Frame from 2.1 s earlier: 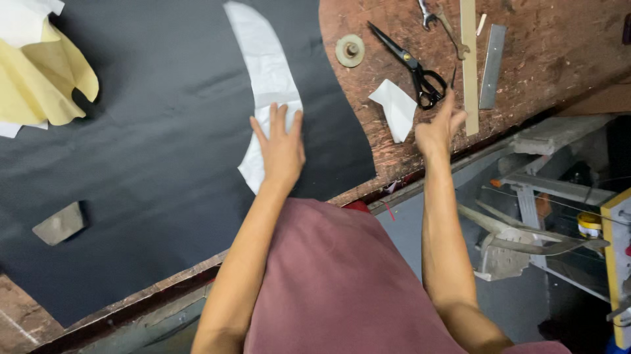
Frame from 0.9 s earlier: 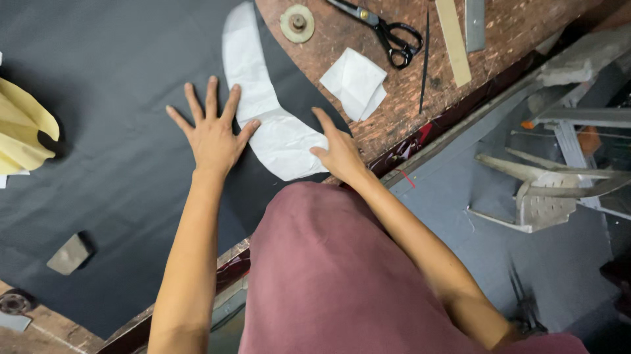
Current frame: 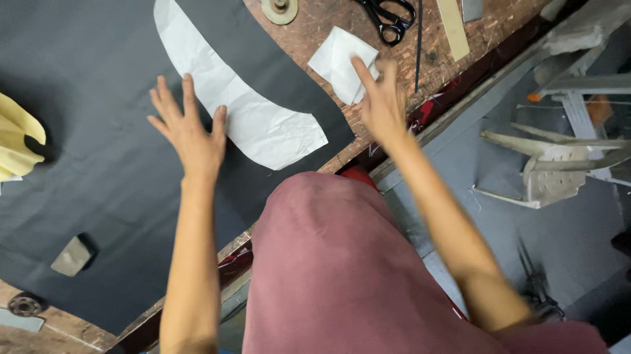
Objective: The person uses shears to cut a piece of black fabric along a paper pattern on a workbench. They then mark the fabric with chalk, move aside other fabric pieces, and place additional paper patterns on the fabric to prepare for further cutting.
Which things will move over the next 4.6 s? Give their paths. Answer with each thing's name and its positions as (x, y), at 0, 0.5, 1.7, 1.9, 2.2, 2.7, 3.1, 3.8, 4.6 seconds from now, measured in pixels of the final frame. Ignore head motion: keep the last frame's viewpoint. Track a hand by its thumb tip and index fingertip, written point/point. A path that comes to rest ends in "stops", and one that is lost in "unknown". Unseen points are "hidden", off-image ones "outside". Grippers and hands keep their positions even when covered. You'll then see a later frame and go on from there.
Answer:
long curved white paper pattern: (229, 96) (218, 93) (218, 93) (218, 93) (218, 93) (218, 93) (218, 93) (224, 97) (190, 155)
folded white paper pattern: (342, 64) (333, 55) (294, 131) (281, 124) (296, 125) (276, 131) (262, 160) (181, 139) (205, 139)
left hand: (229, 111)/(190, 76) (316, 109)/(262, 64) (298, 139)/(287, 109) (279, 122)/(261, 94) (234, 117)/(211, 88) (250, 183)/(241, 163) (238, 186)/(216, 149) (180, 170)/(137, 148) (161, 149)/(153, 138)
right hand: (367, 96)/(354, 65) (349, 62)/(342, 56) (324, 108)/(331, 53) (315, 144)/(310, 112) (342, 129)/(336, 106) (281, 93)/(280, 81) (251, 125)/(246, 111) (286, 137)/(265, 102) (189, 96)/(181, 76)

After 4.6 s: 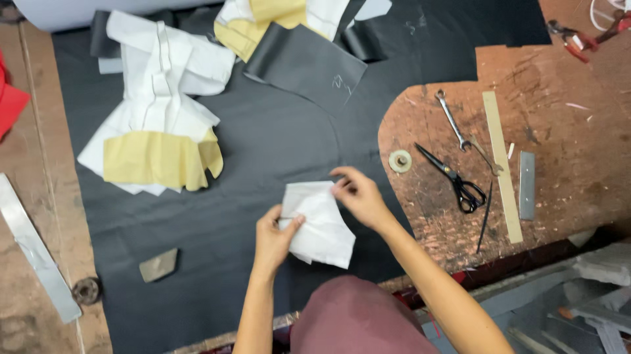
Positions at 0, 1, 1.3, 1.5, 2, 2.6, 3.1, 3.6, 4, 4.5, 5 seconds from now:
long curved white paper pattern: (314, 228) (151, 47) (151, 47) (151, 47) hidden hidden hidden hidden hidden hidden hidden
folded white paper pattern: (319, 221) (153, 31) (153, 31) (153, 31) hidden hidden hidden hidden hidden hidden hidden
large black fabric piece: (308, 67) (308, 67) (309, 71) (282, 78) (150, 58) (156, 54) stops
long yellow paper pattern: (161, 159) (161, 159) (161, 159) (161, 159) (161, 159) (245, 202) (261, 272) (310, 262) (309, 252) (282, 219) (283, 156)
left hand: (303, 215)/(297, 206) (238, 54)/(215, 29) (270, 71)/(259, 49) (241, 80)/(237, 70) (114, 35)/(91, 23) (270, 197)/(271, 183) (248, 261)/(260, 226) (218, 268)/(212, 262) (202, 266)/(199, 258) (151, 215)/(149, 212) (222, 66)/(212, 63)
right hand: (335, 191)/(334, 178) (329, 188)/(333, 176) (329, 188)/(334, 177) (330, 188)/(333, 177) (334, 189)/(338, 178) (328, 189)/(335, 172) (305, 241)/(304, 239) (394, 243)/(399, 242) (410, 229)/(412, 227) (410, 222)/(408, 216) (394, 279)/(389, 271)

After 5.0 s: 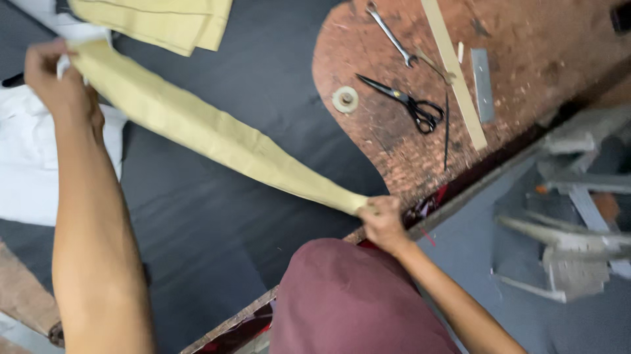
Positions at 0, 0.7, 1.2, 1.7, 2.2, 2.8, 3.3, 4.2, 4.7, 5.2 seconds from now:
long yellow paper pattern: (207, 130) (263, 89) (238, 101) outside outside hidden hidden hidden hidden hidden
long tapered white paper pattern: (59, 130) (59, 130) (59, 130) (59, 130) (118, 117) (218, 202) (236, 221) (295, 152) (305, 141) (304, 132)
left hand: (82, 41)/(66, 41) (247, 102)/(229, 66) (210, 135)/(209, 129) outside (135, 149)/(104, 138) (133, 207)/(127, 201) (75, 222)/(27, 201) (222, 10)/outside (260, 28)/outside (302, 111)/(280, 79)
right hand: (367, 217)/(359, 211) (346, 217)/(337, 198) (340, 170)/(339, 157) (279, 176)/(270, 167) (273, 172)/(266, 162) (247, 226)/(244, 213) (313, 234)/(305, 221) (343, 211)/(353, 215) (349, 203)/(354, 190) (352, 197)/(353, 170)

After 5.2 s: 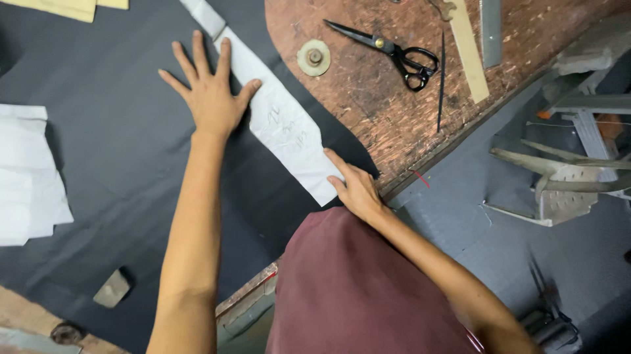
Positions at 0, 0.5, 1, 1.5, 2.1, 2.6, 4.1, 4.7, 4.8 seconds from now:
long tapered white paper pattern: (268, 103) (271, 103) (274, 100) (274, 99) (275, 99) (276, 100) (276, 97) (199, 126) (152, 136)
left hand: (259, 83)/(223, 42) (239, 42)/outside outside outside outside (284, 140)/(262, 111) outside (166, 141)/(164, 144) (104, 177)/(105, 181)
right hand: (330, 178)/(328, 148) (334, 180)/(331, 156) (335, 178)/(333, 152) (336, 180)/(333, 151) (350, 187)/(354, 157) (344, 186)/(339, 161) (346, 187)/(340, 162) (353, 168)/(350, 145) (351, 151)/(349, 128)

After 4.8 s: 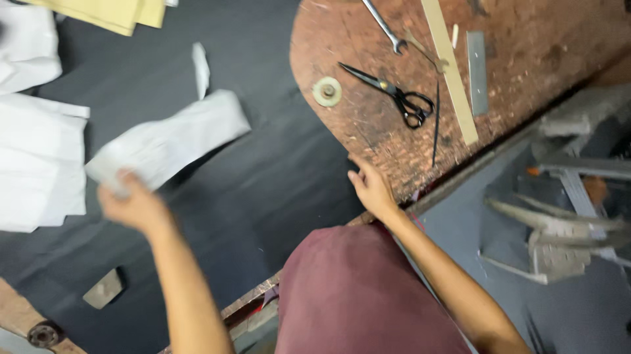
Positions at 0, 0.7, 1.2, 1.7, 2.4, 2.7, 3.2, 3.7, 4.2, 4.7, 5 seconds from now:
large black fabric piece: hidden hidden outside outside outside outside outside outside outside (238, 147) (232, 169)
long tapered white paper pattern: (173, 143) (104, 219) (90, 182) (28, 167) (36, 169) stops
round metal pattern weight: (327, 91) (268, 115) (153, 173) (44, 145) (55, 140) stops
curled black fabric strip: outside outside outside outside outside outside (244, 97) outside stops
left hand: (123, 172)/(122, 176) (72, 256)/(64, 259) (133, 176)/(101, 165) (85, 161)/(46, 166) (220, 188)/(210, 176) (220, 181)/(201, 169) (223, 163)/(224, 159) outside outside (164, 192)/(169, 193) (259, 194)/(259, 192)
right hand: (351, 174)/(351, 153) (262, 121)/(261, 113) (131, 182)/(130, 170) (21, 152)/outside outside (218, 18)/(208, 2) (261, 75)/(261, 74) outside (257, 136)/(252, 124) (261, 149)/(244, 138) (260, 154)/(246, 146)

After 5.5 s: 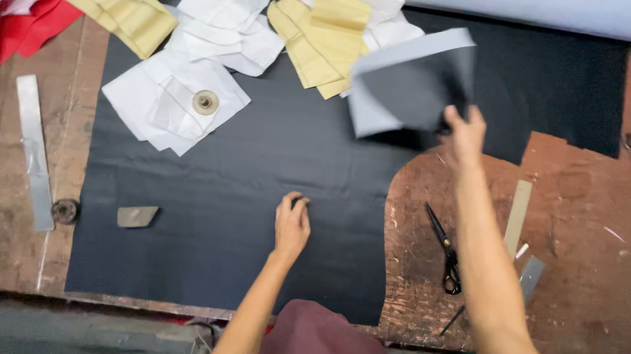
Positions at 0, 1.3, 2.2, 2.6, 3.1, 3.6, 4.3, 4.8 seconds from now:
large black fabric piece: (414, 87) (459, 104) hidden hidden hidden hidden hidden hidden
wide white paper pattern with handwriting: (215, 41) (300, 226) (226, 209) (209, 235) (246, 215) (293, 237) (304, 218) (306, 206)
pointed yellow paper pattern: (340, 18) (340, 18) (340, 18) (340, 18) (340, 18) (340, 18) (340, 18) (343, 129)
left hand: (304, 208)/(307, 198) (282, 261)/(272, 225) (134, 340)/(134, 226) outside/(109, 229) (194, 204)/(176, 141) (297, 160)/(293, 119) (293, 154)/(293, 131) (299, 213)/(299, 184)
right hand: (445, 105)/(450, 99) (326, 249)/(332, 212) (267, 257)/(339, 190) (250, 268)/(298, 225) (284, 283)/(288, 261) (313, 305)/(323, 297) (352, 276)/(365, 269) (345, 125)/(350, 105)

